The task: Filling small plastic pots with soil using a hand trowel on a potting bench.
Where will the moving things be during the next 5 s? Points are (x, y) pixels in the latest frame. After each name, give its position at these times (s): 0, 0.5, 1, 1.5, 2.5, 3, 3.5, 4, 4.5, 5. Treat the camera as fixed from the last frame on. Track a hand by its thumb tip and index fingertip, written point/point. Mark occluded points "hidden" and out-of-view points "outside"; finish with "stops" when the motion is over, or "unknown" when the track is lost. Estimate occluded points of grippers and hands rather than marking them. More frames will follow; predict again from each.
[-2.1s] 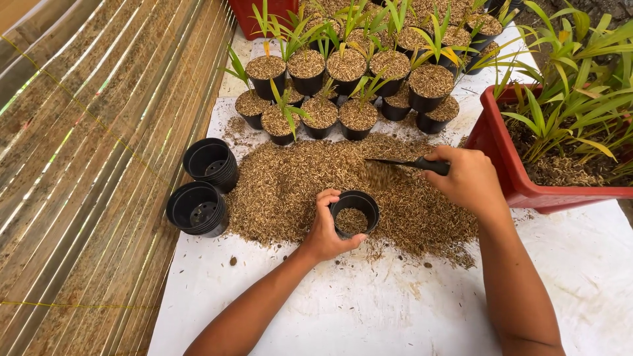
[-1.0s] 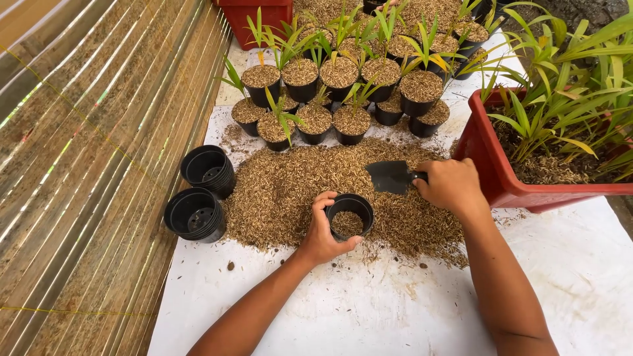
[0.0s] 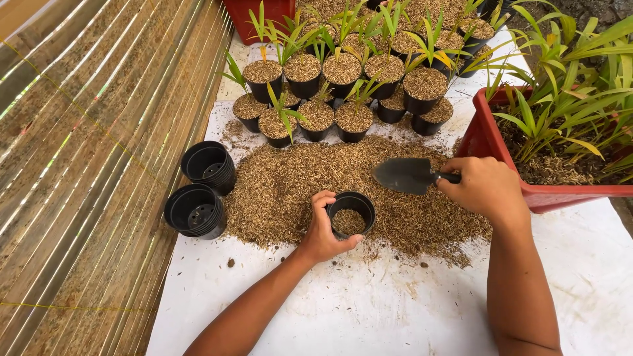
black hand trowel: (419, 176) (404, 184) (395, 181) (401, 177) (398, 142) (388, 167) (368, 189) (359, 200) (360, 201) (353, 198)
right hand: (441, 179)/(443, 176) (421, 189)/(425, 185) (411, 185)/(412, 182) (422, 181)/(419, 177) (396, 150)/(389, 156) (382, 164)/(383, 161) (363, 185)/(383, 205) (354, 196)/(361, 208) (358, 199)/(360, 205) (355, 200)/(351, 201)

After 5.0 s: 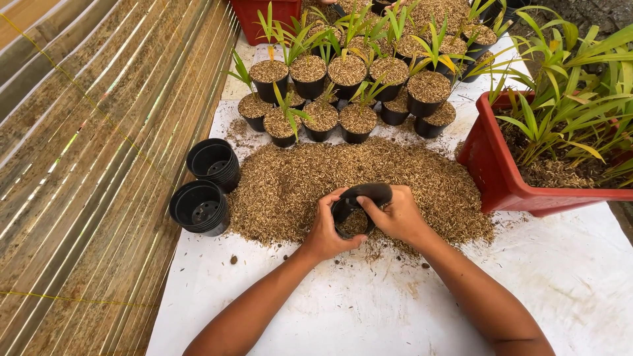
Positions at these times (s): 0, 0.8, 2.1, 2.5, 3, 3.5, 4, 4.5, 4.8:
black hand trowel: (357, 198) (370, 192) (357, 207) (354, 204) (360, 204) (359, 202) (365, 196) (359, 203) (356, 200)
right hand: (360, 200)/(355, 200) (370, 187)/(373, 200) (362, 209)/(360, 217) (360, 205)/(352, 205) (361, 206)/(367, 217) (363, 200)/(357, 200) (368, 193)/(369, 203) (361, 202)/(369, 215) (362, 195)/(366, 208)

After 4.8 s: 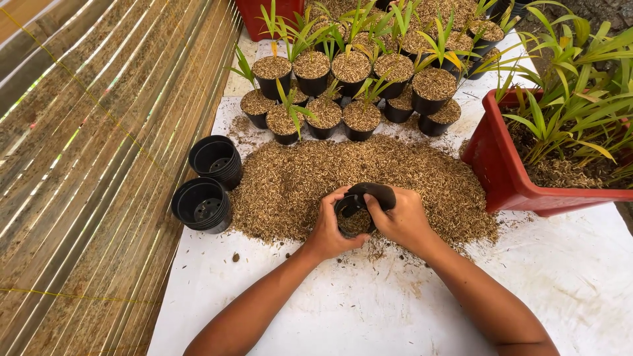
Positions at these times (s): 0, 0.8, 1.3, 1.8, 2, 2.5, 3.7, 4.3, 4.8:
black hand trowel: (360, 199) (373, 196) (371, 193) (387, 144) (389, 157) (418, 167) (398, 182) (408, 186) (405, 187)
right hand: (366, 194)/(369, 207) (373, 195)/(386, 211) (368, 189)/(378, 201) (395, 168)/(392, 148) (406, 178)/(404, 161) (443, 181)/(439, 168) (419, 188)/(415, 185) (433, 196)/(427, 185) (420, 187)/(418, 186)

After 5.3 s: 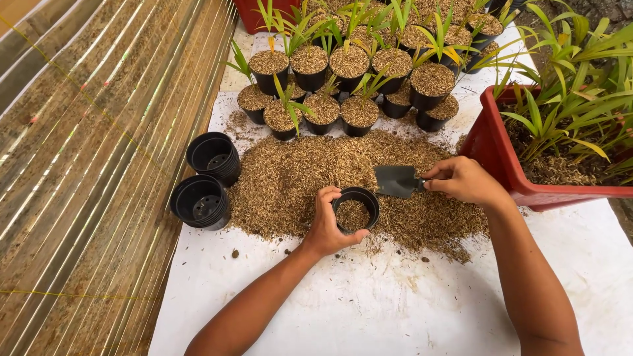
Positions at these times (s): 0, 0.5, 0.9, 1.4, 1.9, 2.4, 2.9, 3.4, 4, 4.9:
black hand trowel: (407, 181) (418, 177) (400, 184) (404, 179) (417, 180) (397, 182) (407, 181) (397, 170) (397, 178) (404, 179)
right hand: (429, 187)/(427, 180) (440, 186)/(435, 176) (418, 185)/(415, 180) (427, 184)/(422, 177) (436, 187)/(434, 180) (417, 187)/(415, 182) (435, 187)/(427, 176) (415, 183)/(410, 172) (416, 186)/(411, 179) (427, 186)/(421, 175)

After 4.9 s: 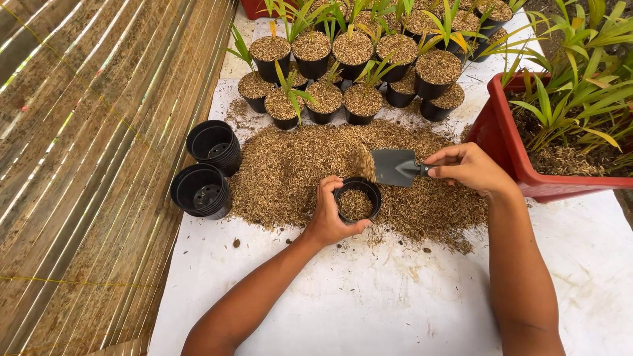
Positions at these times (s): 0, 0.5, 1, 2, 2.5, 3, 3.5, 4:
black hand trowel: (408, 168) (404, 153) (407, 159) (374, 187) (367, 186) (373, 177) (381, 178) (378, 190)
right hand: (430, 176)/(424, 164) (412, 169)/(405, 166) (400, 157)/(404, 148) (368, 184)/(373, 196) (365, 185)/(363, 192) (372, 173)/(377, 189) (379, 171)/(385, 190) (377, 183)/(390, 204)

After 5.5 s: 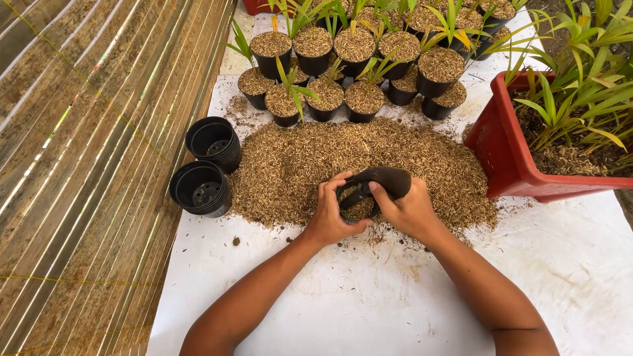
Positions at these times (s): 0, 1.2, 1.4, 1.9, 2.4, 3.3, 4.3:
black hand trowel: (373, 186) (368, 186) (377, 186) (383, 182) (372, 181) (395, 134) (408, 174)
right hand: (368, 178)/(376, 194) (368, 178)/(371, 194) (369, 177)/(380, 194) (381, 175)/(393, 197) (373, 174)/(375, 185) (406, 149)/(412, 136) (423, 183)/(426, 180)

